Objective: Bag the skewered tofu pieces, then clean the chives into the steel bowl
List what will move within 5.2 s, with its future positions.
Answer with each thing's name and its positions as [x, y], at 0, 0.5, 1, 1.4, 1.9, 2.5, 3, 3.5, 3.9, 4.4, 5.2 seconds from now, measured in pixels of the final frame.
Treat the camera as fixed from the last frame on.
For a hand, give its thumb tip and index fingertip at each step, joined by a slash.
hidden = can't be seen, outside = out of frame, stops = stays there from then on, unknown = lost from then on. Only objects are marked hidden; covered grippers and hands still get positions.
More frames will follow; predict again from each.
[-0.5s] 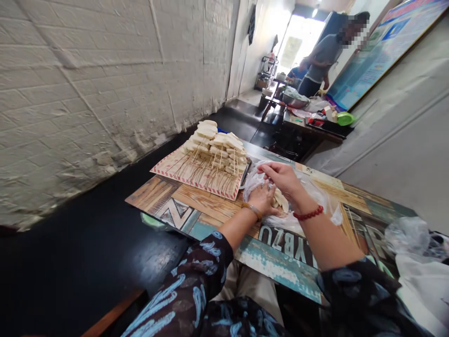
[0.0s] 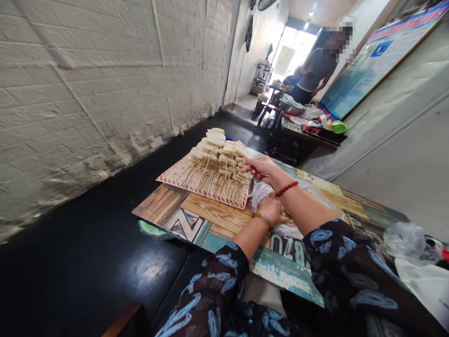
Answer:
translucent plastic bag: [291, 206] [291, 202] [297, 207] [302, 207] [305, 207] [315, 221] [302, 218] [302, 216] [306, 216] [303, 211] [303, 211]
bunch of tofu skewers: [240, 150] [248, 145] [296, 188] [296, 193] [307, 201] [304, 202] [304, 210] [303, 206] [302, 204] [294, 197] [296, 200]
left hand: [290, 220]/[283, 200] [290, 222]/[284, 199] [284, 203]/[283, 184] [282, 205]/[281, 184] [297, 227]/[298, 218] [304, 219]/[305, 222] [280, 202]/[283, 195] [279, 196]/[281, 190] [283, 200]/[285, 199] [282, 206]/[285, 203] [290, 200]/[286, 198]
right hand: [242, 161]/[244, 165] [245, 160]/[247, 165] [317, 209]/[310, 212] [319, 212]/[318, 220] [325, 221]/[326, 231] [320, 221]/[321, 232] [319, 231]/[317, 241] [315, 226]/[309, 225] [315, 223]/[308, 216] [304, 217]/[299, 210] [362, 227]/[356, 221]

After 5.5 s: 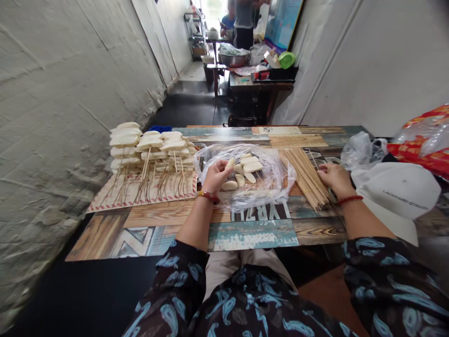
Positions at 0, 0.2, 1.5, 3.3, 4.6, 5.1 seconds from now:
bunch of tofu skewers: hidden hidden hidden [168, 146] [136, 154] [129, 139]
single bamboo skewer: [315, 163] [315, 162] [246, 175] hidden hidden hidden
left hand: [234, 167]/[231, 166] [235, 167]/[233, 163] [227, 163]/[228, 160] [232, 170]/[234, 164] [127, 177]/[127, 181] [118, 171]/[111, 179]
right hand: [320, 172]/[319, 168] [319, 171]/[319, 171] [253, 178]/[247, 178] [307, 169]/[304, 169] [137, 171]/[142, 174] [135, 167]/[139, 172]

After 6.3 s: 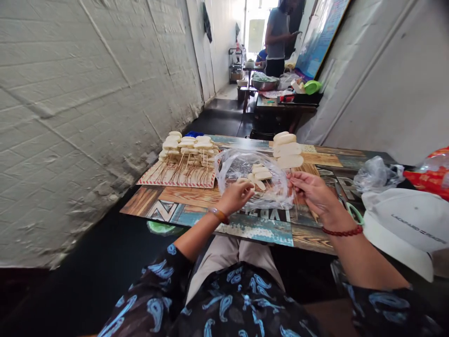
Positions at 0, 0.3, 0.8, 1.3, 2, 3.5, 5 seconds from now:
bunch of tofu skewers: [287, 151] [277, 159] [249, 172] [250, 169] [250, 173] [255, 167] [256, 175]
left hand: [256, 196]/[256, 193] [249, 219]/[253, 209] [231, 199]/[234, 189] [237, 207]/[242, 199] [235, 197]/[236, 188] [232, 152]/[230, 137] [215, 158]/[213, 146]
right hand: [286, 180]/[286, 180] [278, 187]/[278, 187] [242, 187]/[246, 192] [245, 184]/[249, 189] [256, 189]/[259, 193] [253, 181]/[256, 183] [258, 186]/[257, 190]

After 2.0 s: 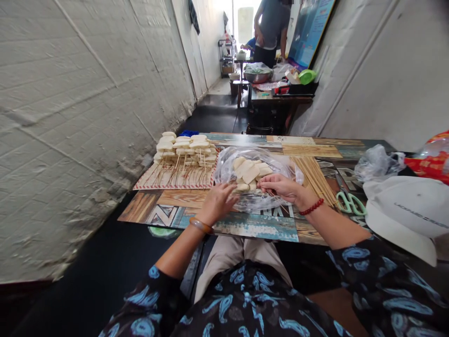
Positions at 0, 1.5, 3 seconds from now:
left hand: [236, 197]/[237, 188] [231, 151]/[227, 136] [213, 159]/[210, 146]
right hand: [257, 187]/[261, 191] [254, 179]/[257, 181] [258, 183]/[258, 187]

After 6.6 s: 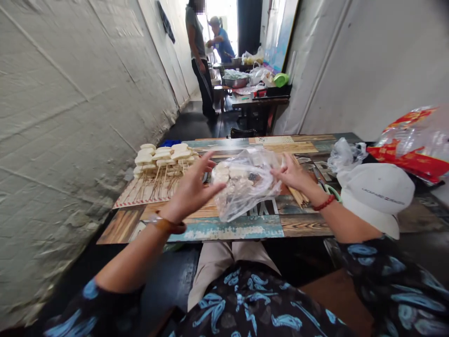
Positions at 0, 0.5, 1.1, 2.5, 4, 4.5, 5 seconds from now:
translucent plastic bag: [246, 183] [246, 183] [244, 174] [248, 187] [242, 193] [246, 192] [255, 198]
left hand: [226, 186]/[219, 155] [250, 202]/[245, 207] [194, 124]/[191, 129] [195, 148]/[194, 124] [207, 203]/[202, 205] [203, 202]/[201, 202] [234, 190]/[237, 191]
right hand: [272, 168]/[281, 151] [278, 171]/[280, 160] [292, 102]/[287, 95] unknown

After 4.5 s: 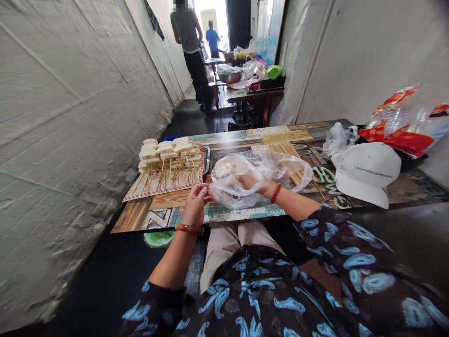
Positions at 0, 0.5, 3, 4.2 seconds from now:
translucent plastic bag: [249, 178] [258, 180] [222, 191] [222, 191]
bunch of tofu skewers: [182, 144] [182, 144] hidden [170, 126]
left hand: [211, 187]/[208, 187] [239, 172]/[242, 173] [169, 170]/[166, 169] [154, 173]/[158, 168]

